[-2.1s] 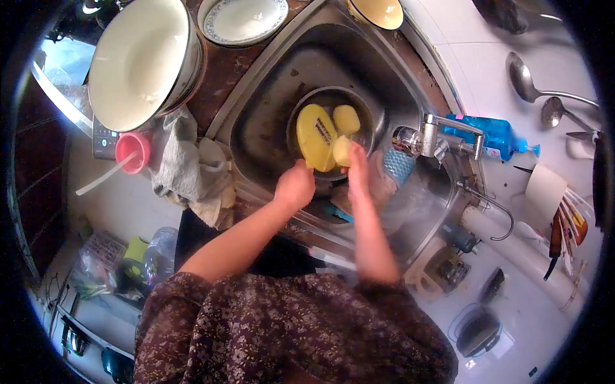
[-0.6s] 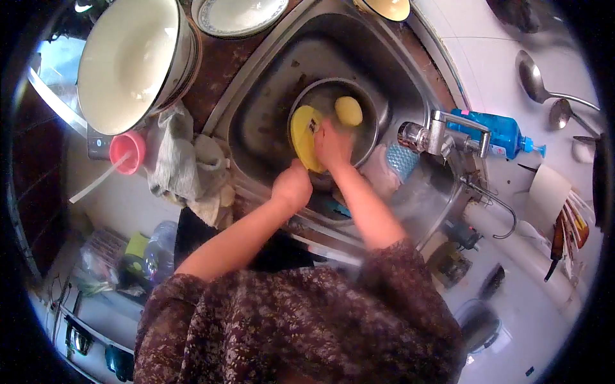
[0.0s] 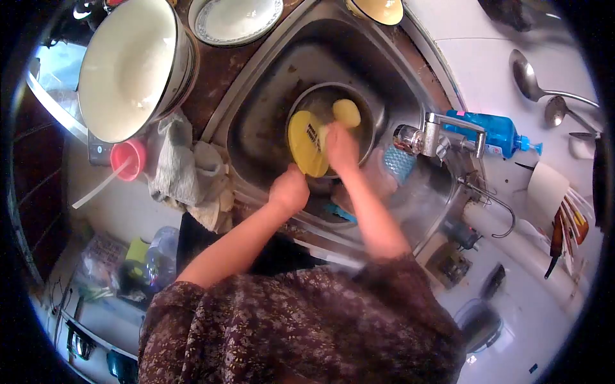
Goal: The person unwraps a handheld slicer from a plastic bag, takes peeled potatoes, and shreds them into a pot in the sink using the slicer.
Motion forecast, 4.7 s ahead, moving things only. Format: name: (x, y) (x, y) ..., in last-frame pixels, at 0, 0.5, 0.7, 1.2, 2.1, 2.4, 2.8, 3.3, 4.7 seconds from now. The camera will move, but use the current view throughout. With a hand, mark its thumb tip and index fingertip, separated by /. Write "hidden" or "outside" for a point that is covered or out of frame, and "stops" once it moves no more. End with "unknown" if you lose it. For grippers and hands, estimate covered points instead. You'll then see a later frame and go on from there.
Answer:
yellow handheld slicer: (308, 143) (307, 144) (310, 145) (319, 139) (346, 149) (342, 152) (342, 139) (349, 153) (350, 137)
peeled potato: (325, 135) (322, 127) (334, 133) (368, 151) (373, 148) (376, 145) (384, 153) (370, 141) (367, 131)
left hand: (298, 182)/(294, 174) (300, 182)/(295, 176) (300, 183)/(294, 178) (309, 172)/(303, 179) (315, 171)/(321, 183) (311, 173)/(323, 181) (307, 169)/(323, 170) (319, 175)/(327, 185) (316, 170)/(329, 178)
right hand: (329, 133)/(330, 130) (322, 127)/(325, 124) (328, 123)/(330, 120) (376, 147)/(361, 144) (388, 148)/(376, 139) (392, 142)/(379, 138) (400, 148)/(387, 144) (387, 136)/(375, 129) (377, 132)/(369, 122)

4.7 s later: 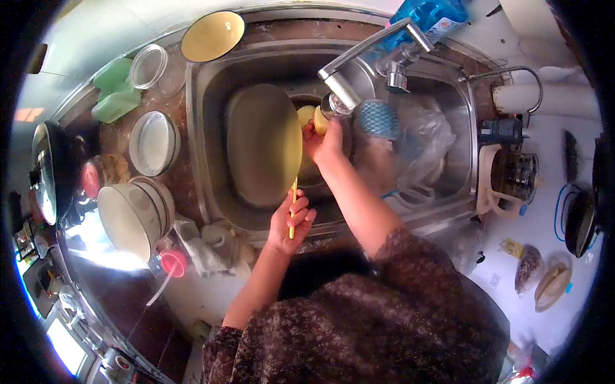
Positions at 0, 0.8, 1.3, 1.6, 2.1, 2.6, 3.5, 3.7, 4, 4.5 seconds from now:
yellow handheld slicer: (293, 146) (295, 150) (287, 154) (287, 160) (283, 162) (286, 167) (285, 168) (286, 170) (286, 172) (281, 171)
peeled potato: (321, 120) (333, 130) (332, 131) (299, 145) (294, 155) hidden hidden hidden hidden hidden
left hand: (289, 191)/(299, 192) (289, 189)/(298, 189) (294, 188)/(299, 193) (300, 189)/(302, 189) (301, 192)/(299, 192) (301, 197)/(297, 195) (299, 199)/(295, 197) stops
right hand: (329, 113)/(316, 112) (340, 118)/(330, 120) (333, 123)/(334, 124) (299, 147)/(305, 138) (292, 159)/(296, 150) (290, 142)/(295, 130) (294, 170)/(298, 165) (298, 156)/(300, 150) (304, 144)/(304, 137) (290, 171)/(292, 166)

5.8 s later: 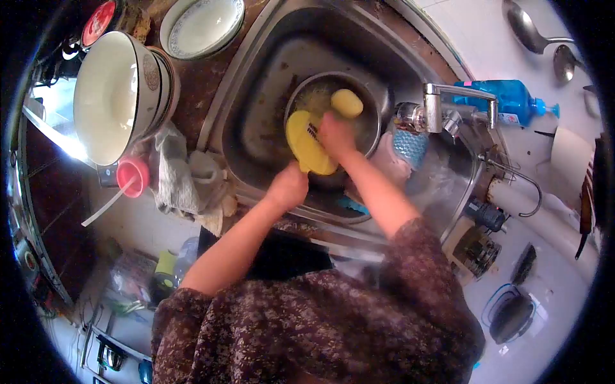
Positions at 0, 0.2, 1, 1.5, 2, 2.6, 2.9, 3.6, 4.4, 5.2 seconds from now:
peeled potato: hidden hidden (340, 124) (343, 127) (350, 129) (330, 133) (325, 132) (321, 132) (319, 140) (322, 131)
left hand: (304, 175)/(300, 174) (302, 177)/(296, 175) (291, 184)/(285, 180) (290, 178)/(285, 175) (294, 179)/(289, 175) (303, 174)/(297, 172) stops
right hand: (324, 127)/(326, 123) (329, 119)/(330, 115) (323, 129)/(337, 117) (338, 134)/(347, 120) (349, 130)/(356, 122) (332, 135)/(338, 132) (328, 137)/(334, 133) (320, 128)/(326, 129) (316, 138)/(321, 138) (324, 126)/(328, 125)

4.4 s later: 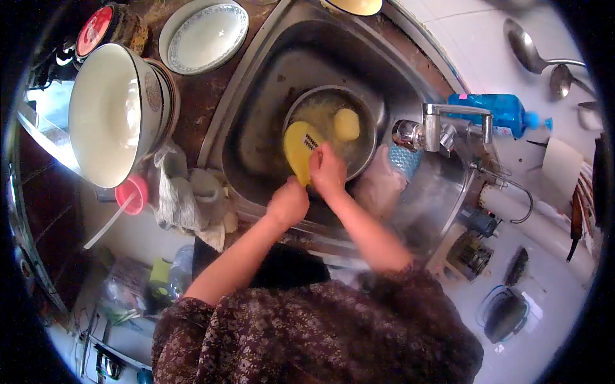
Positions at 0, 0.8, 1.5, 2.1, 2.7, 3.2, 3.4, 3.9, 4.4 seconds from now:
peeled potato: (317, 154) (320, 143) (318, 155) (323, 144) (325, 157) (316, 153) (317, 145) (321, 139) hidden
right hand: (315, 152)/(319, 152) (322, 138)/(325, 137) (316, 154)/(320, 153) (325, 140)/(327, 139) (320, 153)/(326, 151) (315, 151)/(319, 152) (319, 141)/(322, 140) (322, 133)/(325, 133) (313, 141)/(316, 132)

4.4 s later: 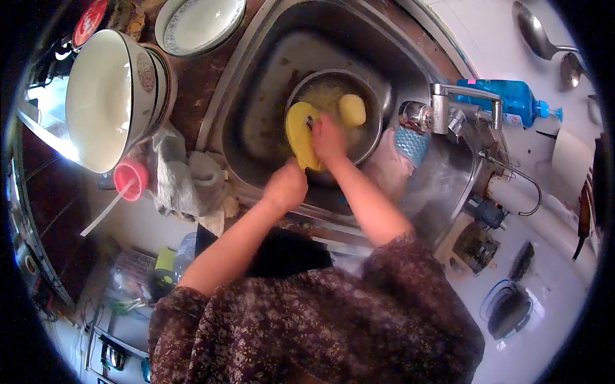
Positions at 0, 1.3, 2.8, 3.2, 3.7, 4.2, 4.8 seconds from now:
peeled potato: hidden (327, 118) hidden hidden (323, 144) (319, 141) (321, 132)
right hand: (317, 123)/(320, 115) (326, 116)/(329, 115) (320, 131)/(322, 131) (320, 127)/(322, 122) (328, 147)/(325, 138) (324, 145)/(320, 139) (324, 129)/(327, 134)

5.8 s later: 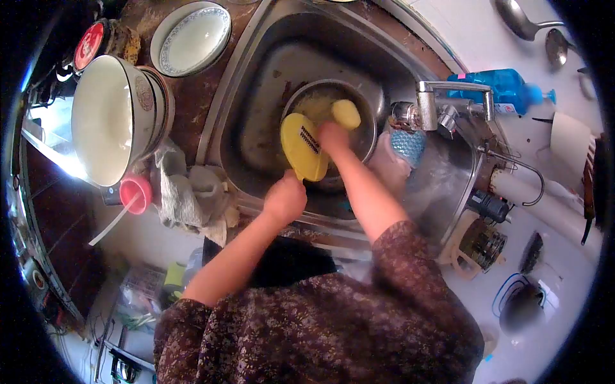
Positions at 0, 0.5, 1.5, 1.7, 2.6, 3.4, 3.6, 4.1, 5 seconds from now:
yellow handheld slicer: (304, 147) (307, 145) (306, 137) (305, 134) (311, 131) (309, 125) (308, 126) (301, 120) (303, 119)
peeled potato: (322, 131) (329, 123) (334, 122) (333, 126) (333, 126) (333, 126) (333, 127) (335, 132) (340, 129)
left hand: (298, 186)/(293, 181) (298, 186)/(292, 182) (303, 177)/(295, 176) (304, 177)/(294, 173) (304, 180)/(296, 171) (303, 176)/(296, 168) (304, 175)/(296, 168) (300, 174)/(293, 167) (303, 174)/(293, 163)
right hand: (324, 134)/(325, 134) (327, 126)/(330, 132) (343, 130)/(345, 130) (331, 145)/(334, 138) (326, 138)/(330, 129) (344, 138)/(346, 135) (337, 131)/(340, 129) (342, 139)/(341, 135) (339, 133)/(347, 133)

